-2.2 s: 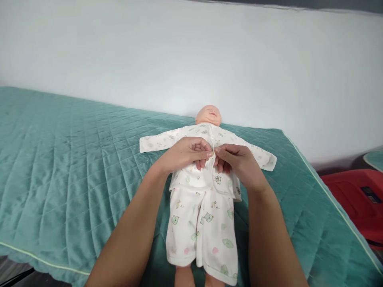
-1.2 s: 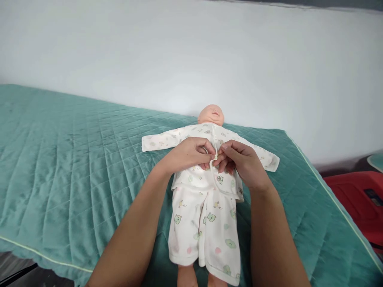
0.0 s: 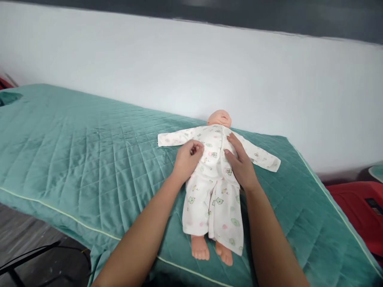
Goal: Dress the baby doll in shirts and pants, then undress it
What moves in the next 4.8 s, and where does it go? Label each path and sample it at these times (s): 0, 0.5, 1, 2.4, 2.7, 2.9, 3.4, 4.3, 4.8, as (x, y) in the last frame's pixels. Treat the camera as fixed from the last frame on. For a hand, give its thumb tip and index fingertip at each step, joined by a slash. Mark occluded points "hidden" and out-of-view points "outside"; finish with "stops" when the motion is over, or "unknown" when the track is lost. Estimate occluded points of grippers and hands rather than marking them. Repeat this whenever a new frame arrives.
white printed baby pants: (213, 209) (213, 209) (213, 209) (213, 209) (213, 209) (213, 209) (213, 209) (213, 203) (215, 216)
left hand: (202, 149)/(204, 149) (187, 178)/(190, 171) (186, 181)/(189, 180) (155, 137)/(155, 131) (155, 140)/(158, 131) (157, 142)/(160, 136) (163, 171)/(168, 162) (183, 230)/(186, 227) (185, 250)/(191, 243)
right hand: (225, 150)/(226, 136) (238, 192)/(238, 176) (237, 190)/(237, 193) (273, 159)/(278, 151) unknown

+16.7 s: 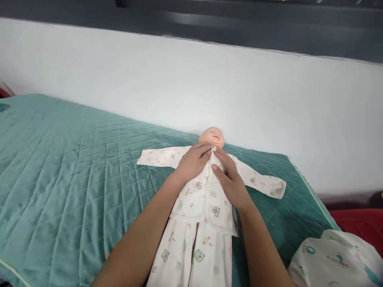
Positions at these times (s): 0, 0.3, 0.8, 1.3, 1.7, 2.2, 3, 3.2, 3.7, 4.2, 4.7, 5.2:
left hand: (210, 150)/(219, 148) (208, 152)/(217, 148) (210, 153)/(218, 153) (208, 164)/(214, 160) (212, 164)/(215, 161) (213, 168)/(217, 169) (208, 186)/(212, 186) (209, 186)/(212, 186) (210, 186)/(213, 185) (210, 186)/(213, 186) (210, 186)/(211, 186) (216, 189)/(219, 188)
right hand: (214, 166)/(214, 151) (211, 162)/(211, 152) (215, 162)/(214, 153) (220, 173)/(215, 167) (217, 174)/(213, 165) (223, 172)/(221, 172) (213, 188)/(214, 187) (214, 188)/(213, 188) (215, 186)/(220, 180) (213, 187)/(217, 179) (213, 187)/(217, 180) (218, 182)/(218, 181)

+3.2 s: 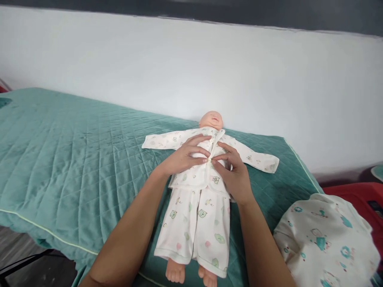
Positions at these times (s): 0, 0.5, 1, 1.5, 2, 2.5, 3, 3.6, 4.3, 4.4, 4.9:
white printed baby shirt: (206, 165) (206, 166) (207, 166) (206, 167) (209, 163) (205, 160) (204, 160) (204, 160) (204, 159) (204, 159) (205, 151)
left hand: (209, 159)/(212, 160) (210, 159)/(213, 159) (210, 159)/(213, 159) (210, 160)/(211, 160) (215, 161)/(218, 161) (212, 157)/(210, 148) (210, 159)/(206, 159) (211, 162)/(208, 162) (213, 161)/(209, 160) (213, 159)/(210, 160) (179, 131)/(175, 135)
right hand: (214, 161)/(213, 160) (215, 159)/(219, 154) (213, 161)/(217, 154) (213, 160)/(216, 154) (217, 154)/(218, 155) (235, 153)/(236, 156) (223, 153)/(225, 155) (225, 153)/(227, 155) (227, 154)/(229, 156) (226, 154)/(228, 157) (243, 153)/(250, 150)

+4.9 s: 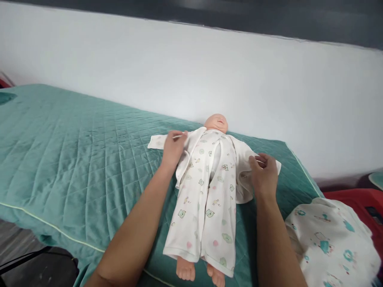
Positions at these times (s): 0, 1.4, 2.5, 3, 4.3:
white printed baby shirt: (211, 153) (209, 155) (194, 149) (184, 156) (188, 163)
baby doll: (217, 124) (217, 124) (217, 124) (215, 123) (233, 124)
left hand: (185, 133)/(182, 136) (186, 142)/(190, 133) (180, 143)/(181, 133) (181, 143)/(181, 133) (177, 141)/(175, 141)
right hand: (248, 156)/(254, 153) (234, 158)/(236, 144) (242, 157)/(244, 147) (188, 142)/(187, 136) (200, 134)/(198, 131)

